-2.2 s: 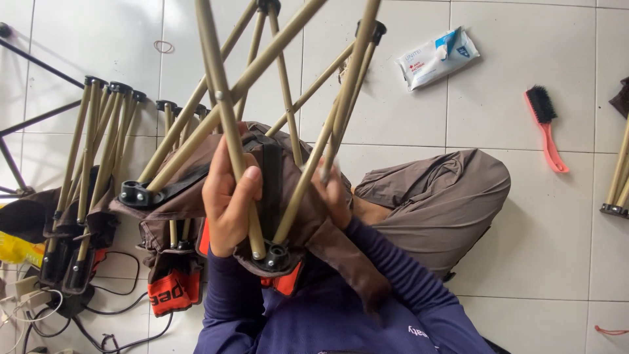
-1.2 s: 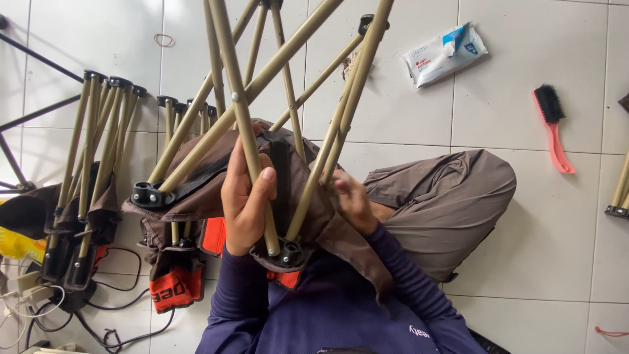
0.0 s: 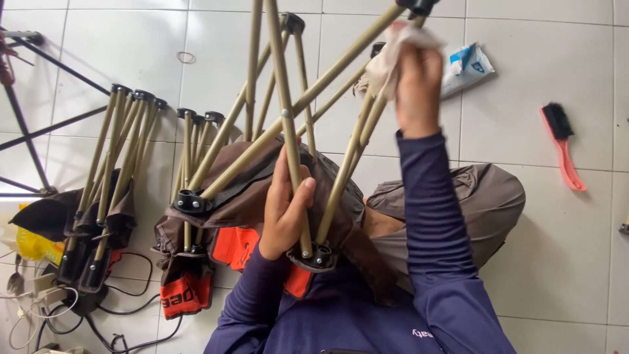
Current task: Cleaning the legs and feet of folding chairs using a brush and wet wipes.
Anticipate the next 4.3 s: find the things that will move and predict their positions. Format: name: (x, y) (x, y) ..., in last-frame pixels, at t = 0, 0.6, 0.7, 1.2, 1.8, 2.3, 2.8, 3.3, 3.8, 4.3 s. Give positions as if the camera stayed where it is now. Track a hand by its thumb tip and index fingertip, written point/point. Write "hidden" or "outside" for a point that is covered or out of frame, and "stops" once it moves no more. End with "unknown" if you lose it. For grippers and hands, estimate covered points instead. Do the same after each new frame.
folding chair with tan legs and brown-orange fabric: (283, 157) (293, 161) (299, 163) (299, 162) (297, 163) (302, 160) (309, 162) (312, 166) (305, 159) (316, 169)
white wet wipe: (395, 54) (415, 77) (410, 86) (405, 133) (363, 160) (365, 157) (347, 195) (343, 145) (334, 178) (361, 83)
left hand: (308, 183)/(293, 136) (326, 193)/(313, 146) (327, 192)/(316, 148) (331, 186)/(317, 144) (329, 186)/(314, 144) (334, 185)/(323, 145) (350, 230)/(338, 223) (369, 245)/(358, 239) (363, 239)/(350, 229) (369, 257)/(357, 246)
right hand: (402, 45)/(391, 32) (447, 64)/(437, 47) (445, 71)/(429, 56) (431, 125)/(413, 118) (340, 194)/(340, 190) (357, 176)/(347, 179) (340, 205)/(330, 187) (349, 124)/(336, 124) (330, 189)/(332, 173) (357, 93)/(370, 61)

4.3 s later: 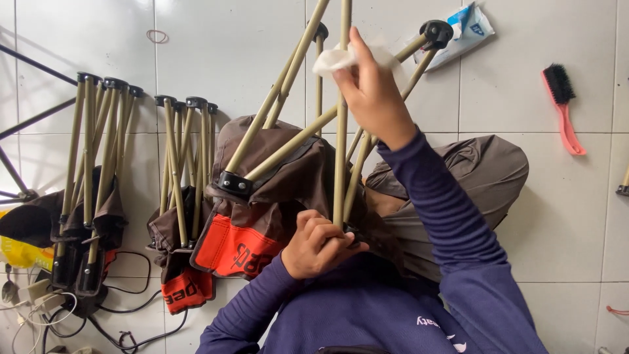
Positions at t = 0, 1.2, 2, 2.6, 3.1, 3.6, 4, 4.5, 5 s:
folding chair with tan legs and brown-orange fabric: (303, 157) (307, 161) (301, 165) (311, 150) (306, 165) (306, 168) (306, 166) (303, 169) (299, 170)
white wet wipe: (344, 59) (334, 48) (338, 78) (300, 140) (324, 114) (329, 54) (400, 75) (345, 75) (500, 40)
left hand: (363, 244)/(350, 235) (360, 245)/(346, 240) (269, 189)/(257, 187) (281, 186)/(268, 202) (279, 193)/(259, 200) (273, 198)/(254, 203) (269, 197)/(248, 199) (262, 207)/(239, 208) (258, 210)/(241, 205)
right hand: (341, 70)/(353, 32) (350, 27)/(345, 2) (350, 101)/(326, 50) (285, 167)/(276, 162) (344, 119)/(325, 102) (352, 43)/(348, 12) (398, 108)/(407, 96) (358, 103)/(357, 102) (558, 51)/(544, 15)

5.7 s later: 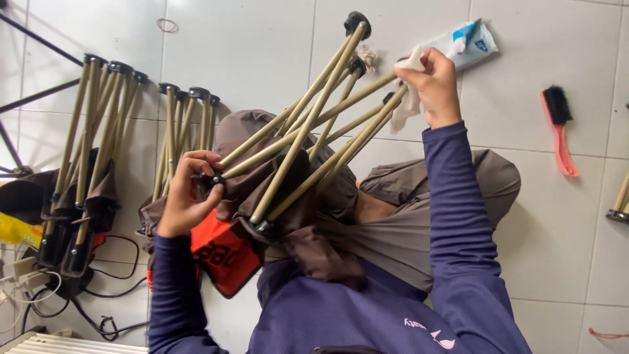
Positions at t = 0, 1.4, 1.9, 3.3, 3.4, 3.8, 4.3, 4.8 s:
folding chair with tan legs and brown-orange fabric: (283, 172) (300, 205) (301, 205) (299, 206) (299, 204) (301, 207) stops
white wet wipe: (407, 87) (395, 142) (427, 152) (374, 132) (374, 133) (375, 135) (388, 137) (383, 136)
left hand: (219, 189)/(211, 176) (307, 172)/(301, 163) (326, 168)/(323, 157) (318, 170)/(313, 156) stops
right hand: (402, 72)/(406, 61) (391, 139)/(388, 131) (490, 147)/(457, 130) (364, 136)/(376, 131) (368, 135)/(377, 133) (370, 138)/(383, 135) (385, 149)/(384, 145) (376, 148)/(387, 137)

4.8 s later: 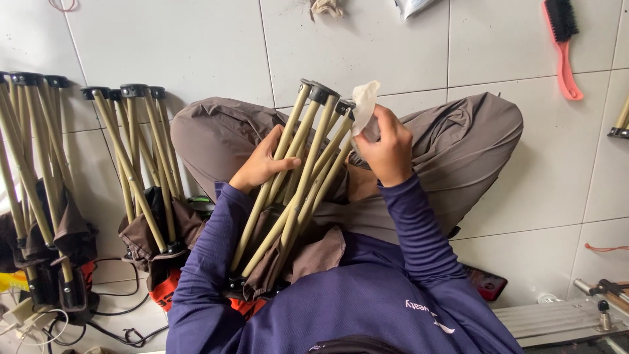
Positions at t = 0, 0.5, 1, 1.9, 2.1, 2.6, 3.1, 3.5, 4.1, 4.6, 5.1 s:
white wet wipe: (364, 108) (367, 113) (373, 112) (384, 103) (395, 98) (362, 101) (379, 95) (381, 112) (360, 136) (362, 136) (403, 108)
right hand: (358, 123)/(369, 110) (376, 122)/(375, 119) (367, 120)/(378, 114) (404, 99)/(403, 93) (383, 108)/(392, 93) (349, 109)/(362, 101) (403, 97)/(388, 97) (400, 109)/(392, 101) (361, 115)/(355, 114) (372, 109)/(351, 118) (403, 117)/(404, 111)

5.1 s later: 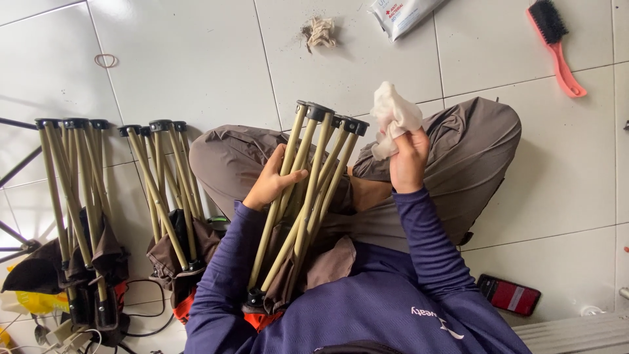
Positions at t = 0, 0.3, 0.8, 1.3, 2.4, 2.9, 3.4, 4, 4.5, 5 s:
folding chair with tan legs and brown-orange fabric: (293, 214) (298, 212) (301, 216) (318, 218) (319, 213) (309, 218) (301, 233) (303, 219) (307, 209) (304, 226)
white wet wipe: (393, 116) (381, 129) (367, 160) (375, 172) (385, 181) (428, 201) (391, 184) (404, 182) (368, 189) (378, 175)
left hand: (307, 172)/(298, 156) (313, 189)/(297, 162) (303, 235)/(274, 199) (316, 236)/(290, 207) (314, 237)/(292, 201) (306, 241)/(280, 210) (299, 253)/(270, 227) (303, 236)/(277, 206) (308, 220)/(282, 194) (306, 253)/(280, 223)
right hand: (394, 124)/(394, 119) (383, 133)/(373, 121) (352, 182)/(357, 157) (367, 182)/(375, 175) (378, 156)/(378, 169) (469, 175)/(456, 164) (416, 197)/(396, 187) (410, 186)/(415, 184) (359, 192)/(367, 188) (378, 185)/(375, 184)

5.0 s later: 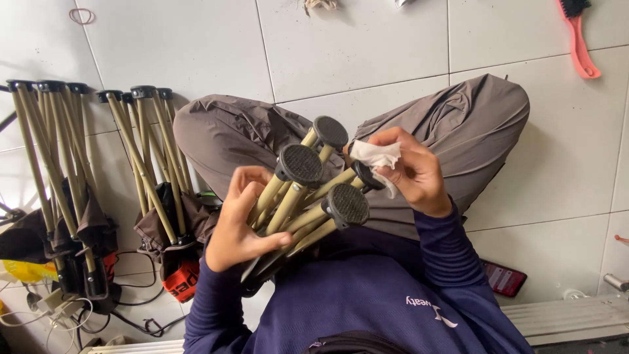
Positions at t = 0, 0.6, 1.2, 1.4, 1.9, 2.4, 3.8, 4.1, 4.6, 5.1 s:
folding chair with tan legs and brown-orange fabric: (297, 208) (284, 205) (296, 214) (296, 214) (298, 214) (305, 216) (304, 219) stops
white wet wipe: (376, 157) (385, 166) (384, 166) (376, 171) (371, 173) (367, 175) (373, 172) (391, 175) (416, 188) (394, 177)
left hand: (297, 237)/(272, 204) (290, 135)/(333, 142) (313, 162)/(343, 170) (311, 167)/(337, 176) (315, 167)/(336, 175) (327, 171)/(343, 185) (319, 177)/(339, 180) (315, 172)/(336, 177) (310, 175)/(336, 178) (313, 178)/(333, 180)
right hand: (376, 168)/(373, 167) (389, 162)/(382, 165) (389, 170)/(370, 171) (383, 168)/(363, 170) (385, 168)/(358, 167) (388, 177)/(358, 173) (369, 172)/(367, 169) (391, 159)/(387, 165) (443, 166)/(442, 169) (386, 167)/(384, 165)

